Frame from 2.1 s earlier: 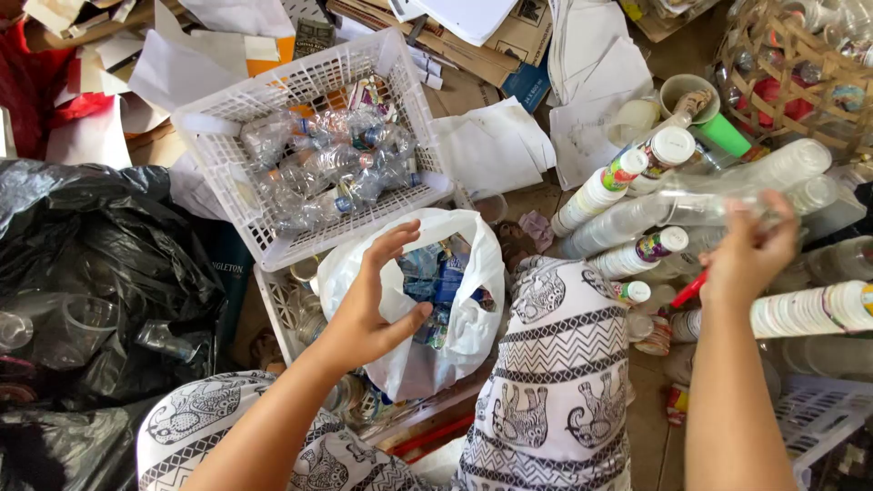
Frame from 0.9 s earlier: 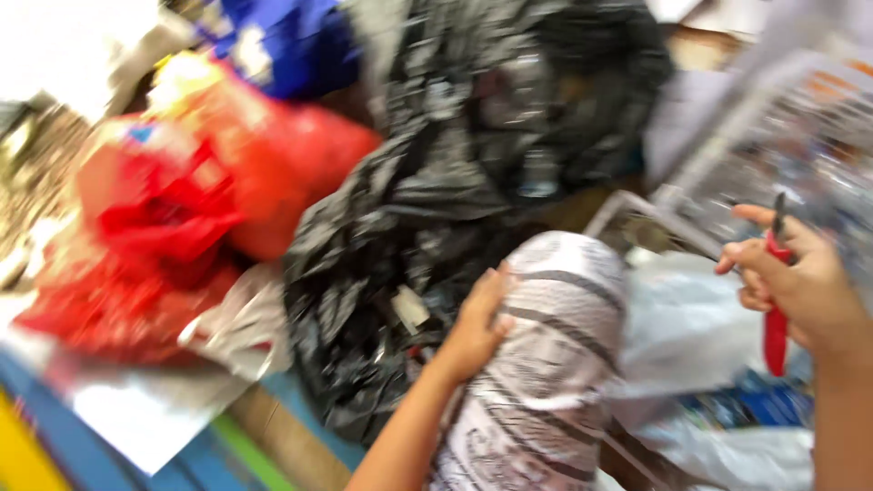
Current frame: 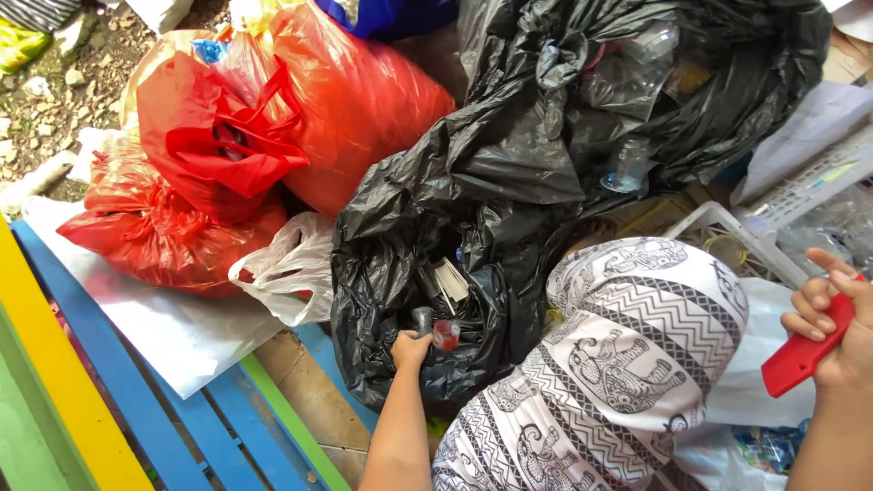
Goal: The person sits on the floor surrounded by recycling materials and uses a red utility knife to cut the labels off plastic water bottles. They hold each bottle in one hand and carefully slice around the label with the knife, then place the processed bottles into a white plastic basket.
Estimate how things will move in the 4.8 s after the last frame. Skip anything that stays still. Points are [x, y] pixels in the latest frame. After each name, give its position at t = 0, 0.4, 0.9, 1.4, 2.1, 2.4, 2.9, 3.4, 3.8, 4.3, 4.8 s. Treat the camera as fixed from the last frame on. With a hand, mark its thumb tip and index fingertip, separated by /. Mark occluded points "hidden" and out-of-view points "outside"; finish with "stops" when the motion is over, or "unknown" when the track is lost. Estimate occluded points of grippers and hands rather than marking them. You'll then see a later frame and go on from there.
red utility knife: [808, 348] [837, 388] outside outside outside outside outside outside outside outside outside
clear plastic cup with blue Aqua lid: [421, 321] [420, 306] [387, 226] outside outside outside outside outside outside [845, 350] [850, 365]
left hand: [431, 337]/[416, 339] [438, 328]/[408, 314] [405, 215]/[375, 217] outside outside/[832, 371] outside/[841, 361] outside outside outside [850, 297]/[834, 300] outside/[838, 311]
right hand: [842, 275]/[817, 250] outside outside outside outside outside outside outside outside outside outside

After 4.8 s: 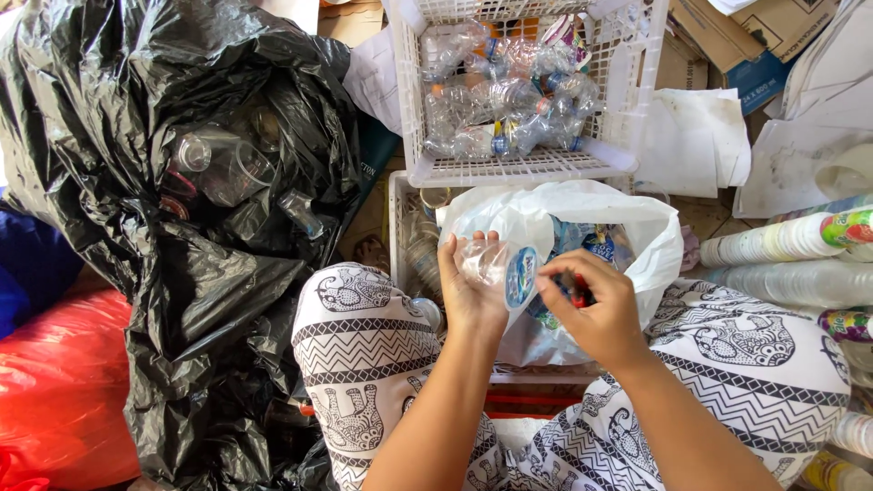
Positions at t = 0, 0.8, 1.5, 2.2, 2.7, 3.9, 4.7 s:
red utility knife: [578, 288] [696, 245] [608, 273] [629, 289] [627, 283] [598, 286] [598, 266]
clear plastic cup with blue Aqua lid: [498, 270] [495, 265] [514, 272] [559, 252] [547, 266] [532, 276] [530, 254]
left hand: [455, 233]/[469, 235] [439, 237]/[466, 234] [467, 238]/[509, 235] [558, 290]/[534, 203] [581, 304]/[539, 223] [558, 309]/[547, 242] [575, 277]/[521, 217]
right hand: [537, 281]/[537, 279] [660, 237]/[672, 237] [564, 268]/[566, 249] [592, 248]/[599, 247] [632, 237]/[614, 230] [549, 286]/[557, 253] [622, 230]/[603, 218]

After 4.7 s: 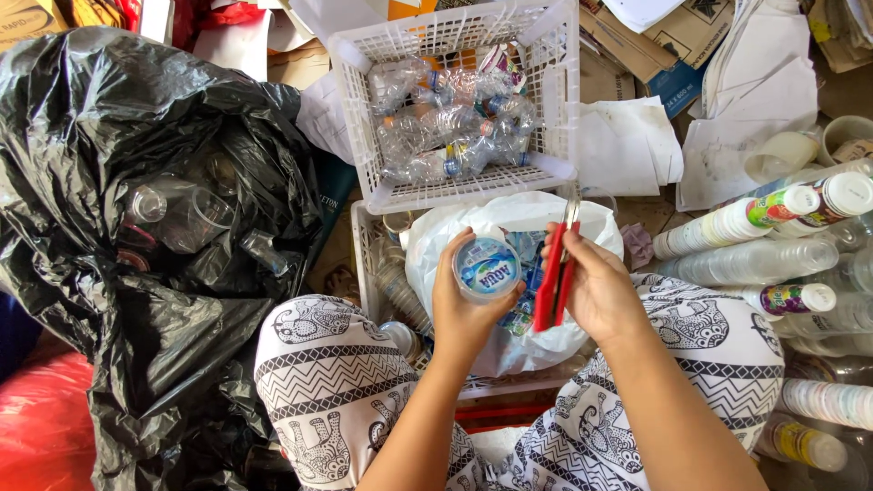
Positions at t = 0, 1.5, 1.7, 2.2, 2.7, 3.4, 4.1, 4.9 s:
red utility knife: [554, 273] [658, 259] [659, 262] [660, 269] [657, 270] stops
clear plastic cup with blue Aqua lid: [486, 269] [513, 321] [522, 338] [523, 346] [516, 348] stops
left hand: [529, 286]/[474, 235] [518, 369]/[527, 290] [516, 379]/[544, 316] [508, 384]/[540, 343] [494, 382]/[539, 340] [490, 375]/[525, 333] [485, 372]/[529, 330] [493, 375]/[534, 338]
right hand: [569, 237]/[553, 227] [667, 257]/[633, 240] [687, 252]/[641, 246] [681, 257]/[642, 253] [664, 256]/[638, 257] [656, 260]/[626, 263] [648, 253]/[624, 258] [643, 257]/[622, 262]

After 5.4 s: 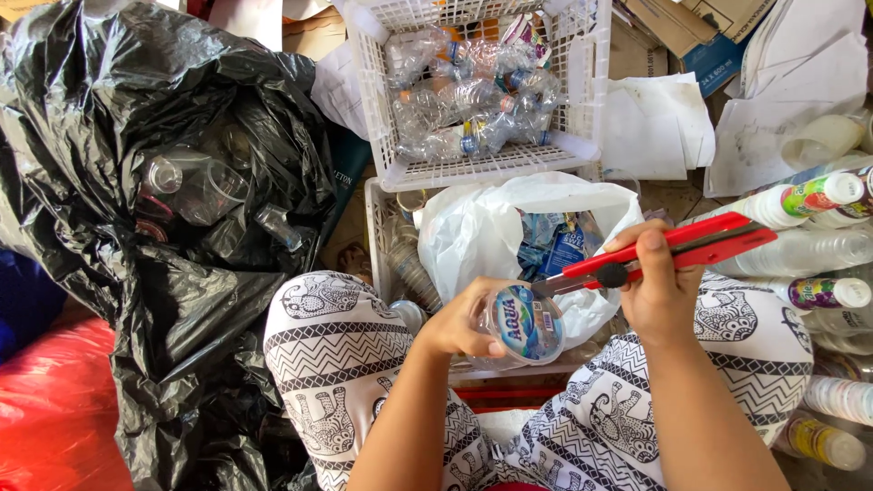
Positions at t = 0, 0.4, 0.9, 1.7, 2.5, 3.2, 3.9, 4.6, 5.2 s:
red utility knife: [657, 256] [661, 254] [653, 249] [651, 244] [636, 245] [711, 227] [621, 278] [573, 321] [552, 304]
clear plastic cup with blue Aqua lid: [518, 323] [516, 321] [506, 313] [506, 309] [499, 308] [516, 292] [512, 263] [496, 255] [486, 255]
left hand: [503, 353]/[541, 311] [503, 354]/[543, 308] [493, 347]/[530, 300] [495, 345]/[528, 290] [498, 348]/[521, 282] [521, 340]/[526, 261] [524, 295]/[508, 228] [518, 268]/[487, 222] [507, 269]/[478, 225]
right hand: [647, 235]/[624, 253] [653, 231]/[632, 248] [648, 228]/[634, 246] [655, 215]/[627, 238] [634, 220]/[612, 239] [740, 201]/[709, 203] [600, 265]/[597, 252] [548, 292]/[543, 297] [527, 284]/[523, 291]

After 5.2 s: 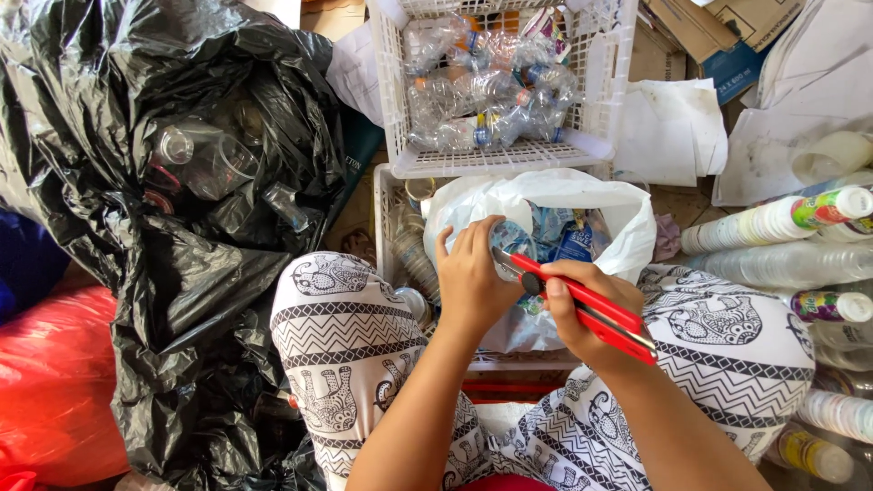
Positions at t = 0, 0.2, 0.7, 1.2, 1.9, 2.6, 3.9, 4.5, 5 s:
red utility knife: [576, 301] [579, 306] [576, 311] [577, 313] [591, 326] [598, 333] [641, 357] [638, 372] [636, 387]
clear plastic cup with blue Aqua lid: [507, 250] [511, 253] [508, 257] [508, 262] [506, 269] [511, 279] [513, 306] [507, 318] [508, 336]
left hand: [527, 265]/[502, 219] [531, 269]/[506, 222] [525, 278]/[504, 230] [527, 285]/[507, 234] [528, 306]/[505, 244] [529, 320]/[518, 255] [514, 351]/[529, 300] [499, 368]/[532, 312] [486, 377]/[528, 332]
right hand: [551, 281]/[546, 288] [556, 280]/[542, 285] [542, 287]/[533, 286] [545, 292]/[536, 293] [549, 316]/[538, 309] [553, 320]/[539, 314] [603, 343]/[587, 343] [589, 365]/[569, 361] [584, 382]/[568, 382]

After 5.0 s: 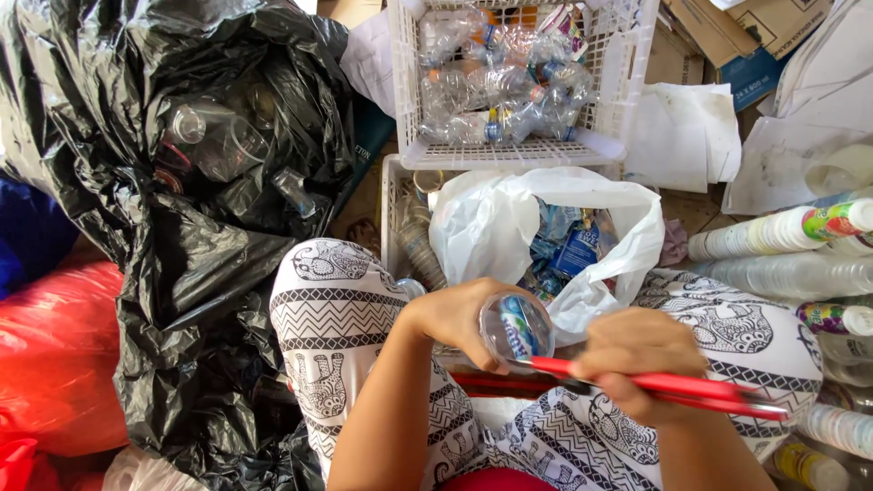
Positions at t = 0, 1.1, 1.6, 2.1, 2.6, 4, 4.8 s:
red utility knife: [648, 385] [673, 228] [667, 237] [643, 254] [657, 266] [795, 139] [759, 136]
clear plastic cup with blue Aqua lid: [516, 329] [563, 295] [567, 304] [575, 298] [587, 298] [768, 149] [800, 122]
left hand: [491, 368]/[536, 326] [584, 348]/[577, 263] [574, 352]/[574, 264] [574, 341]/[579, 260] [580, 336]/[585, 260] [326, 282]/[275, 234] [326, 282]/[297, 226]
right hand: [595, 377]/[577, 376] [686, 219]/[672, 188] [614, 300]/[665, 227] [588, 340]/[621, 247] [592, 288]/[626, 264] [768, 156]/[778, 143] [749, 154]/[738, 147]

